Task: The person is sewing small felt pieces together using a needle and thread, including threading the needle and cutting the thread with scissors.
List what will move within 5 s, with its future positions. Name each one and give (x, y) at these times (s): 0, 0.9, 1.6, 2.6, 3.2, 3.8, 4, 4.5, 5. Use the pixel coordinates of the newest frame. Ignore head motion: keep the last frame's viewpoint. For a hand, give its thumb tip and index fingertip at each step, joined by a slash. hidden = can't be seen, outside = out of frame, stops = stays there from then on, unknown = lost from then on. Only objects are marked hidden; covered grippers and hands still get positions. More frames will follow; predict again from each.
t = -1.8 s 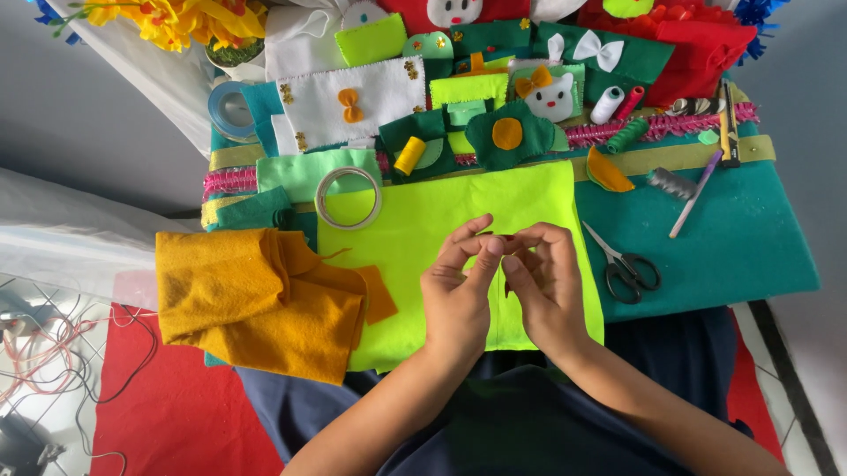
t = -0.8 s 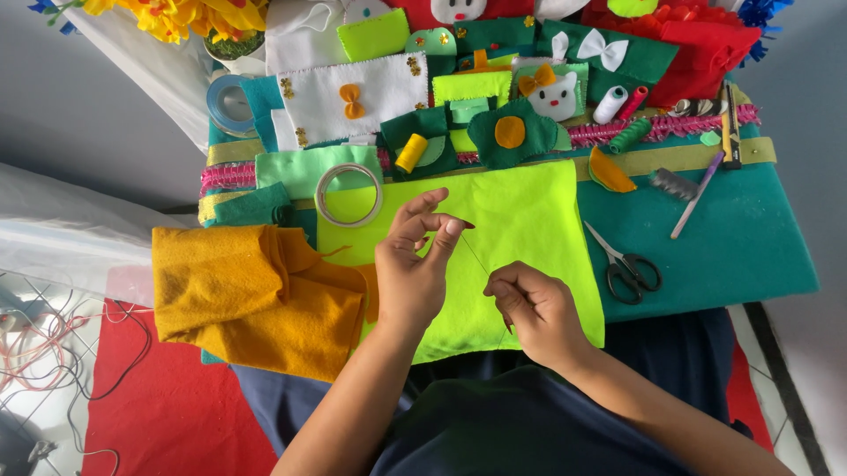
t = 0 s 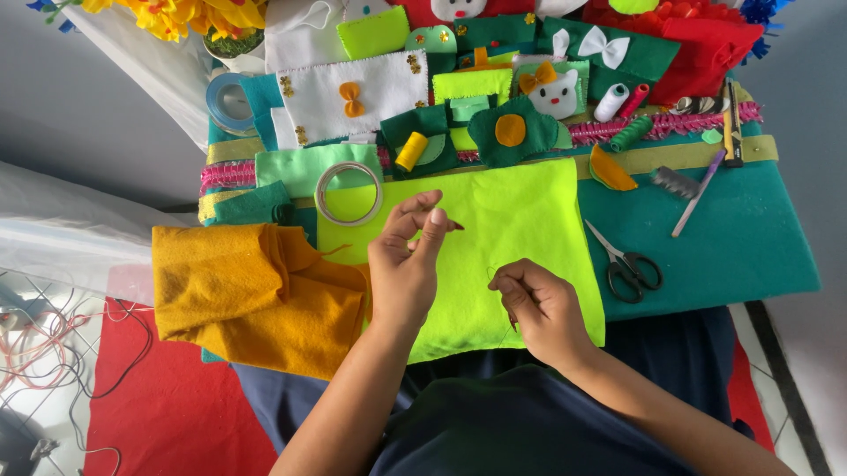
needle with dark thread: (490, 275) (495, 265) (498, 288) (512, 277) stops
left hand: (435, 207)/(454, 227) (490, 243)/(503, 252) (502, 258)/(504, 261) (505, 244)/(522, 261) (508, 284)/(511, 284) (515, 285)/(516, 290) (516, 286)/(516, 294) (513, 285)/(514, 294) (506, 268)/(504, 281)
right hand: (506, 278)/(492, 291) (496, 288)/(486, 300) (525, 259)/(517, 253) (518, 261)/(521, 262) (522, 271)/(523, 273) (526, 275)/(524, 277) (527, 274)/(526, 271) (525, 280)/(525, 279) (529, 269)/(524, 277)

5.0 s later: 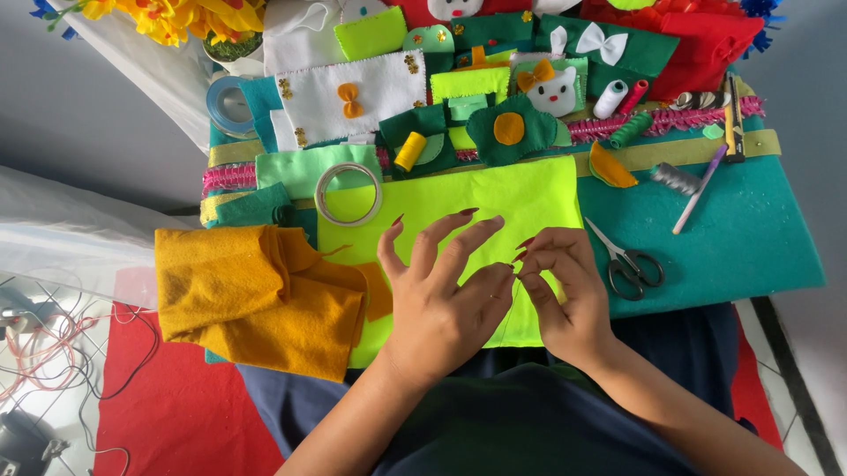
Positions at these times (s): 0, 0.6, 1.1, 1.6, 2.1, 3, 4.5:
left hand: (503, 265)/(502, 278) (513, 269)/(519, 270) (521, 269)/(524, 262) (506, 268)/(505, 272) (513, 270)/(507, 272) (520, 268)/(527, 260) (504, 248)/(506, 250)
right hand: (528, 265)/(523, 274) (528, 266)/(517, 273) (530, 266)/(522, 274) (526, 264)/(524, 271) (526, 262)/(527, 270) (532, 264)/(525, 267) (495, 268)/(488, 274)

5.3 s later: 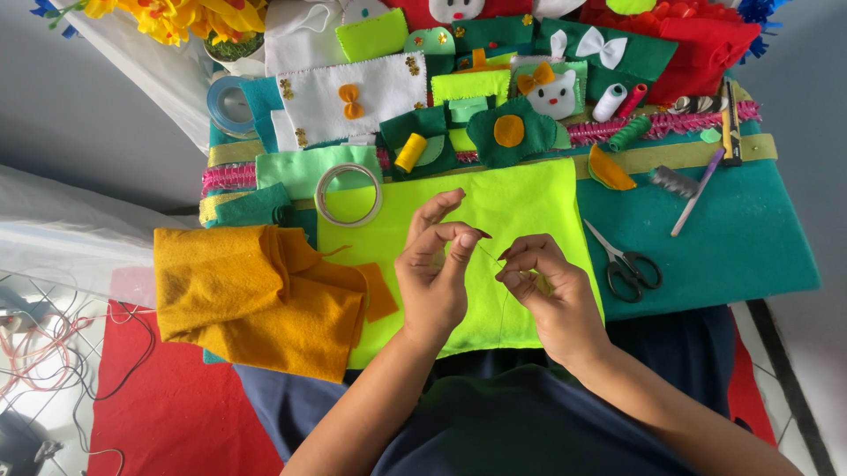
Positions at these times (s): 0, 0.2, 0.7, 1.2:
left hand: (471, 231)/(477, 240) (452, 224)/(463, 234) (469, 256)/(481, 254) (487, 257)/(490, 254)

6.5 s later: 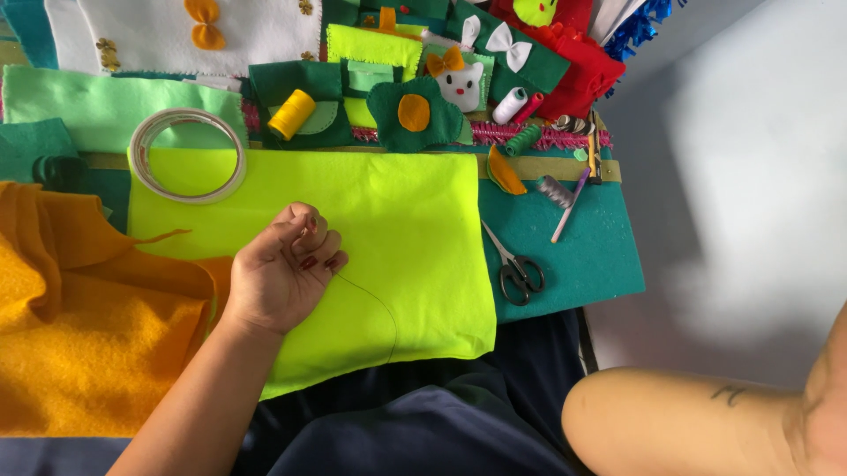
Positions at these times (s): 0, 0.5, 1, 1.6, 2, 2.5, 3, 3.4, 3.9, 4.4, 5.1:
needle with dark thread: (371, 296) (366, 295) (364, 297) (384, 254) (416, 248) (422, 240) (427, 236) (432, 242) (414, 257) (420, 254) (459, 275)
orange and mint felt pieces: (504, 172) (504, 172) (504, 172) (504, 172) (504, 172) (504, 172) (504, 172) (504, 172) (498, 164) (480, 233) (436, 282)
left hand: (300, 220)/(299, 237) (294, 217)/(302, 227) (262, 207)/(321, 213) (173, 156)/(223, 163) (237, 195)/(251, 210) (238, 213)/(244, 226) (260, 222)/(262, 229) (303, 261)/(313, 255) (309, 264)/(328, 251) (392, 279)/(387, 218) (425, 278)/(423, 244)

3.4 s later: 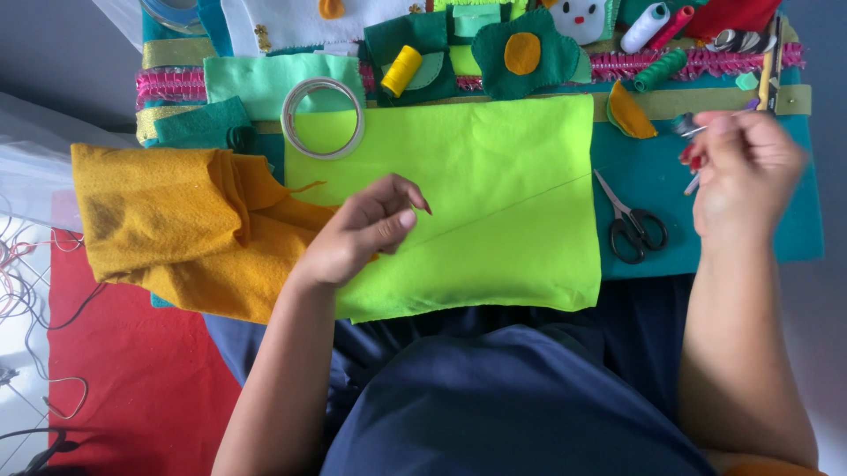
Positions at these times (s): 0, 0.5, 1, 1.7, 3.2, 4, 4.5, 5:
needle with dark thread: (543, 196) (524, 210) (524, 212) (563, 236) (587, 238) (578, 216) (539, 235) (549, 231)
orange and mint felt pieces: (629, 112) (628, 107) (582, 199) (524, 250) (509, 273) (541, 258) (529, 258) (534, 273)
left hand: (412, 217)/(422, 210) (417, 220)/(435, 207) (490, 239)/(489, 178) (520, 241)/(522, 207) (496, 238)/(494, 233) (532, 260)/(539, 252) (532, 264)/(536, 264) (536, 271)/(545, 262)
right hand: (710, 117)/(703, 119) (629, 130)/(634, 125) (612, 218)/(596, 222) (559, 253)/(539, 253) (634, 217)/(623, 215) (603, 212)/(603, 206) (538, 237)/(543, 233) (571, 214)/(568, 215)

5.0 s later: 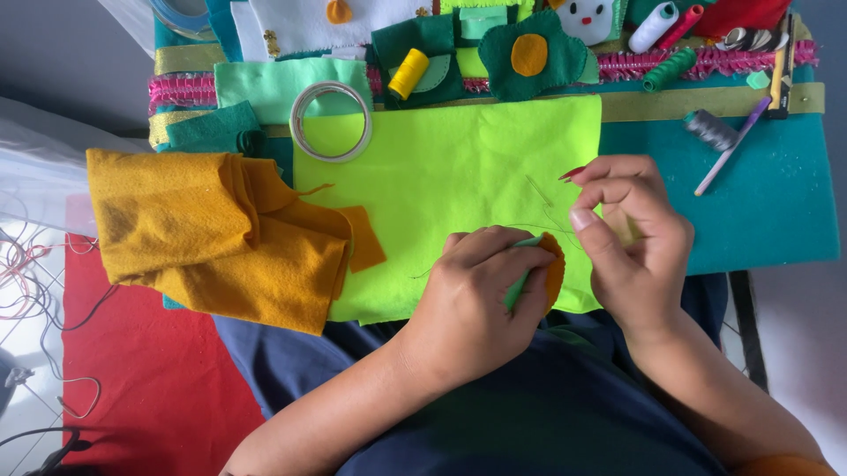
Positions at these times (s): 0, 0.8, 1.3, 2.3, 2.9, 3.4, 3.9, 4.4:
orange and mint felt pieces: (540, 268) (544, 274) (541, 282) (545, 299) (522, 266) (504, 265) (510, 272) (516, 280)
black-handled scissors: (631, 216) (631, 216) (631, 216) (631, 216) (640, 223) (658, 213) (604, 243) (594, 250)
left hand: (543, 268)/(551, 259) (539, 272)/(554, 275) (538, 277)/(536, 289) (542, 294)/(522, 278) (506, 260)/(512, 252) (523, 248)/(511, 219) (537, 254)/(515, 212) (543, 261)/(522, 213)
right hand: (578, 211)/(575, 212) (560, 231)/(557, 239) (629, 189)/(619, 190) (600, 238)/(559, 260) (636, 244)/(670, 215) (664, 248)/(674, 205) (591, 262)/(626, 234) (602, 255)/(614, 235)

